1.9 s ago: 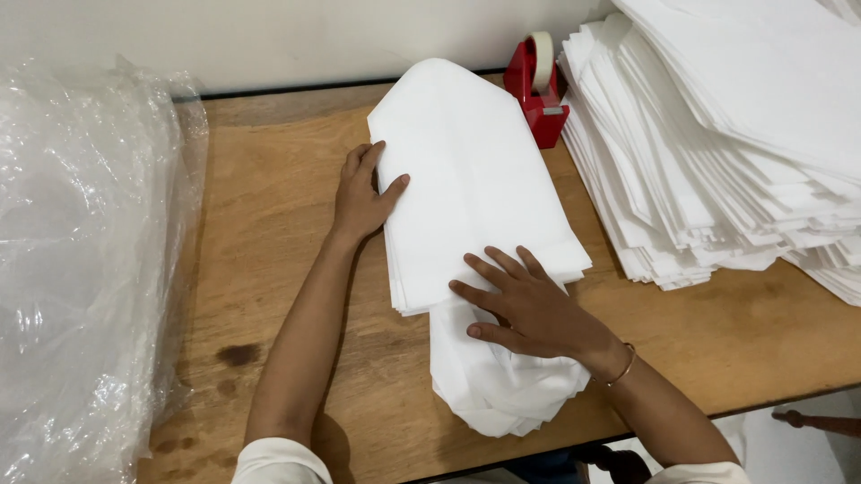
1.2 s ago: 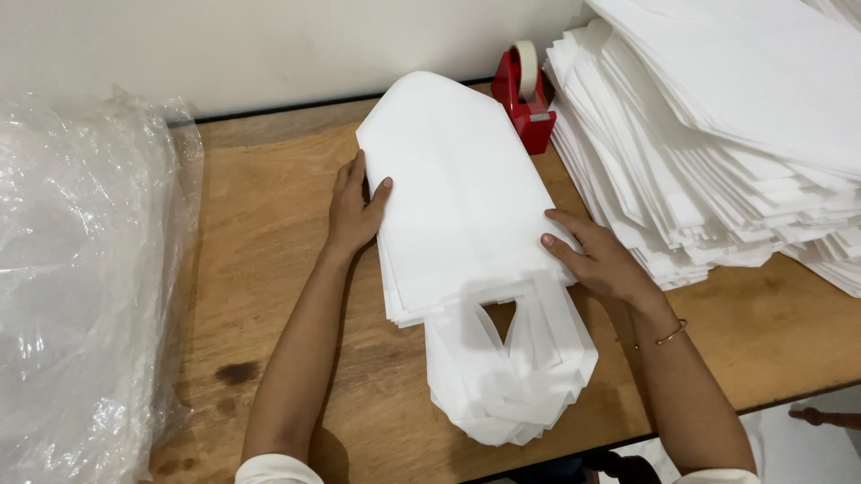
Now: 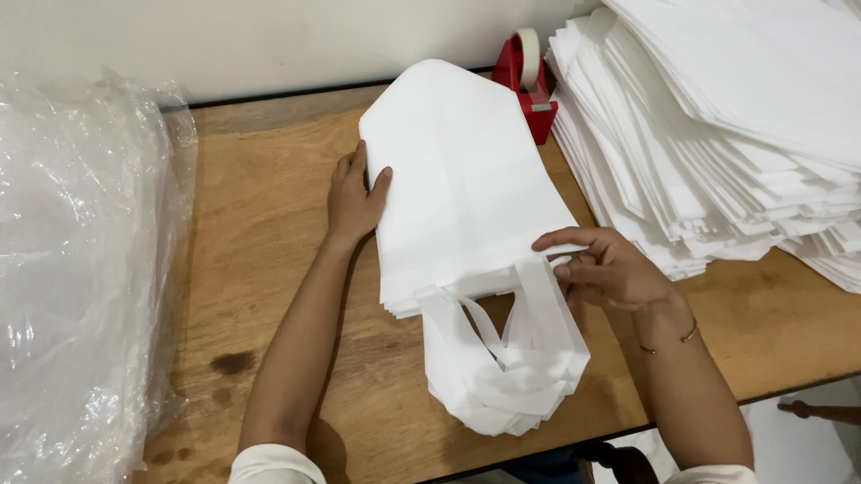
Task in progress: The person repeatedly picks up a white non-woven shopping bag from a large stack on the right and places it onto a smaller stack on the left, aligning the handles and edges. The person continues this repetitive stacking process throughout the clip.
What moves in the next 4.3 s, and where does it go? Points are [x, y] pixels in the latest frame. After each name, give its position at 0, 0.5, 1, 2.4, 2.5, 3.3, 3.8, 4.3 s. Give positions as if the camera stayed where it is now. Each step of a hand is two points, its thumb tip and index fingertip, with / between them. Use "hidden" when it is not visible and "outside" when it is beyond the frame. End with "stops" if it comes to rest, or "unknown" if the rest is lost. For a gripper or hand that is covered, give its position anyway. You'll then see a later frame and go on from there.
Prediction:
white non-woven bag: [463, 186] [464, 187] [463, 187] [397, 193] stops
white non-woven bag: [760, 65] [760, 65] [760, 65] [760, 65] [760, 65] [760, 65] [760, 65] [815, 82]
stack of white bags: [471, 234] [471, 234] [471, 234] [408, 235] [408, 237] [407, 242] [420, 271] [420, 271]
left hand: [387, 169]/[361, 145] [389, 169]/[363, 145] [382, 159]/[354, 138] [311, 174]/[299, 166] [308, 175]/[299, 166] [308, 177]/[301, 165] [298, 173]/[266, 145] [608, 159]/[638, 96]
right hand: [566, 274]/[542, 246] [571, 277]/[540, 262] [568, 194]/[571, 185] [492, 196]/[487, 172] [484, 197]/[478, 168] [490, 195]/[482, 171] [536, 189]/[548, 157] [776, 169]/[821, 126]

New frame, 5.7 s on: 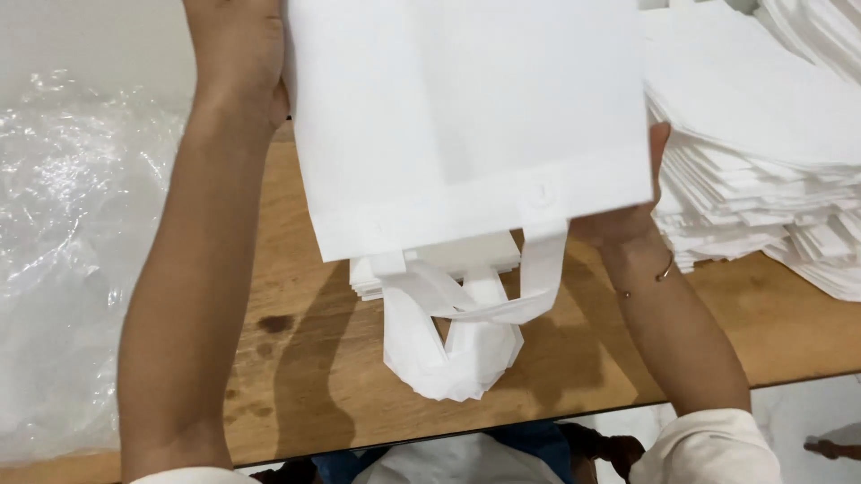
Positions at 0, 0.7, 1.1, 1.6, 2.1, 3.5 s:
white non-woven bag: [464, 94] [420, 188] stops
left hand: outside [369, 165]/[342, 150] [365, 167]/[338, 154] [348, 172]/[335, 169] [348, 179]/[342, 172] [351, 178]/[344, 171]
right hand: [644, 164]/[504, 174] [479, 288]/[472, 277] [490, 288]/[482, 281] [512, 181]/[507, 170] [515, 185]/[495, 174] [513, 185]/[498, 174]

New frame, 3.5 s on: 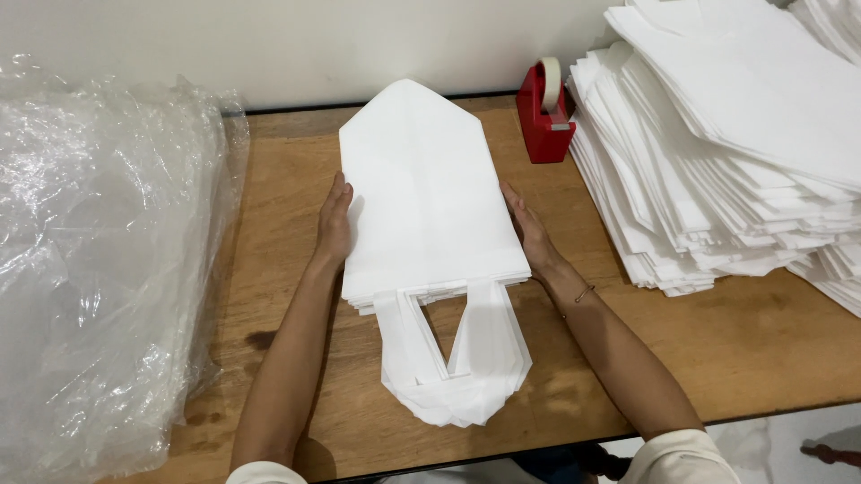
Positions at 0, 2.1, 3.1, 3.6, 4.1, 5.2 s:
white non-woven bag: [753, 83] [574, 102] [423, 194] stops
left hand: [347, 185]/[339, 175] outside [365, 186]/[337, 168] [361, 191]/[339, 171] [346, 184]/[338, 174] [339, 182]/[339, 171]
right hand: [523, 196]/[506, 181] outside/[730, 39] [500, 346]/[479, 317] [522, 258]/[523, 226] [513, 269]/[503, 245] [531, 179]/[498, 166]

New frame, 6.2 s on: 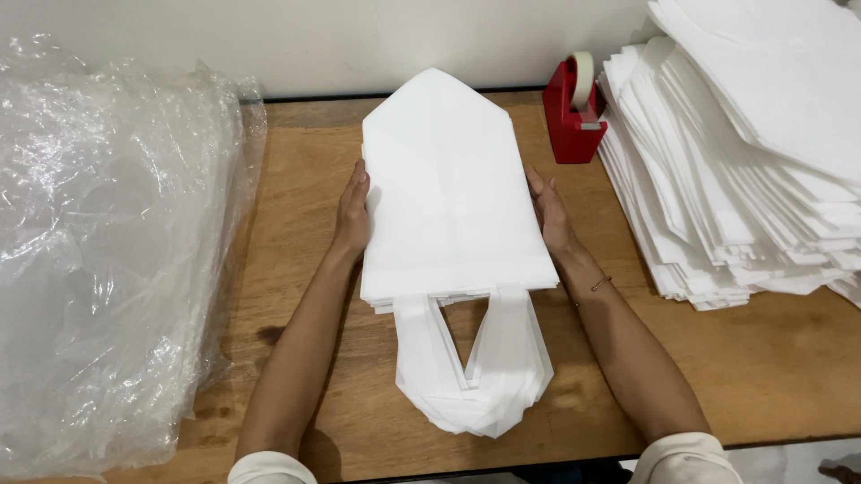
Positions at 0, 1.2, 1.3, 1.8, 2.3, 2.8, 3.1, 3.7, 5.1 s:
white non-woven bag: [780, 78] [859, 106] [845, 114] outside [662, 96] [442, 119] [450, 174] [446, 191] [450, 191]
left hand: [362, 173]/[360, 161] [652, 204]/[699, 155] [664, 204]/[713, 153] [749, 101]/[768, 74] outside [366, 107]/[353, 95] [378, 160]/[357, 140] [374, 164]/[358, 149] [378, 179]/[363, 162]
right hand: [556, 178]/[524, 161] [778, 189]/[843, 171] [799, 193]/[834, 186] outside outside [546, 276]/[592, 187] [533, 306]/[518, 270] [546, 277]/[548, 256] [552, 188]/[526, 167]

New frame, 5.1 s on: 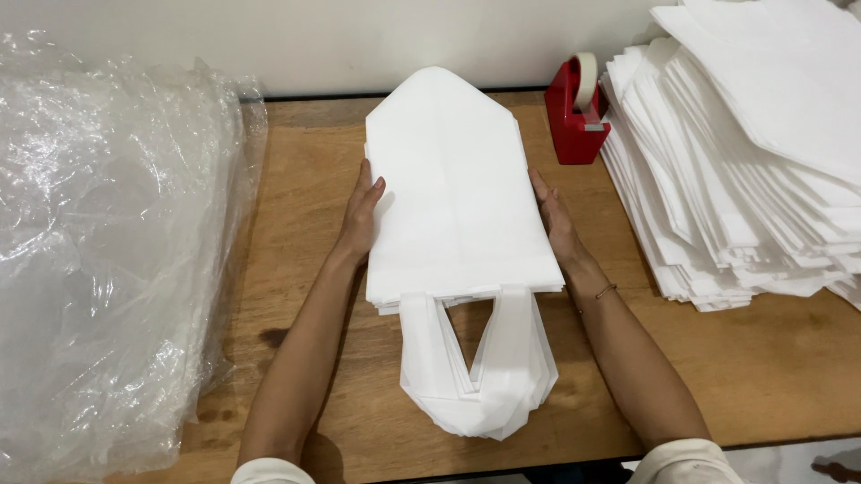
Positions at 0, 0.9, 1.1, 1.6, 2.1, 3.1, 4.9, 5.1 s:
white non-woven bag: [783, 81] [783, 81] [783, 81] [783, 81] [783, 81] [783, 81] [658, 63] [584, 105]
right hand: [556, 189]/[529, 167] [556, 187]/[531, 165] [556, 188]/[531, 166] [554, 187]/[528, 165] [555, 186]/[531, 164] [561, 185]/[542, 169] outside outside/[833, 47]

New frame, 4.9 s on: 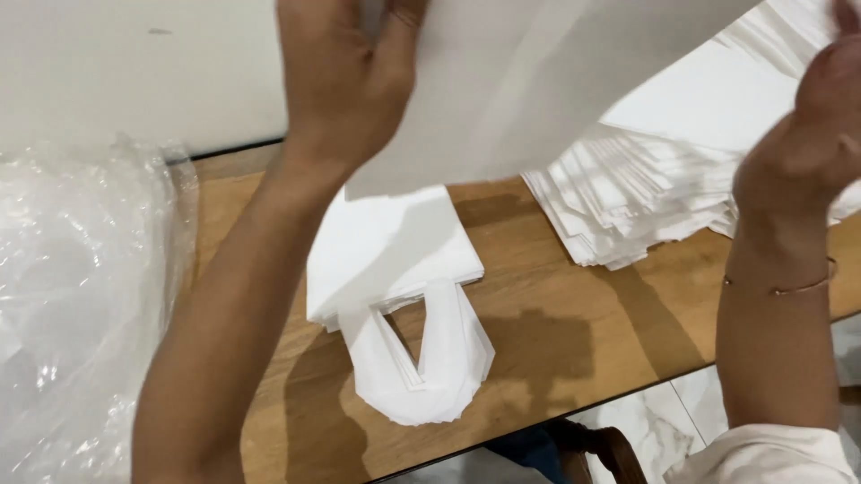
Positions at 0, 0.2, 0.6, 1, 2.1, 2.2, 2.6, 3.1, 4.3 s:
white non-woven bag: [525, 67] [458, 116] [350, 149] [369, 206] [381, 204] [381, 203] [378, 203] stops
right hand: [834, 60]/[823, 40] [658, 82]/[583, 41] [458, 255]/[479, 165] [466, 309]/[450, 286] [480, 229]/[469, 209] [495, 221]/[470, 200] [474, 213]/[463, 196] [470, 211]/[458, 193] [468, 205]/[456, 193]

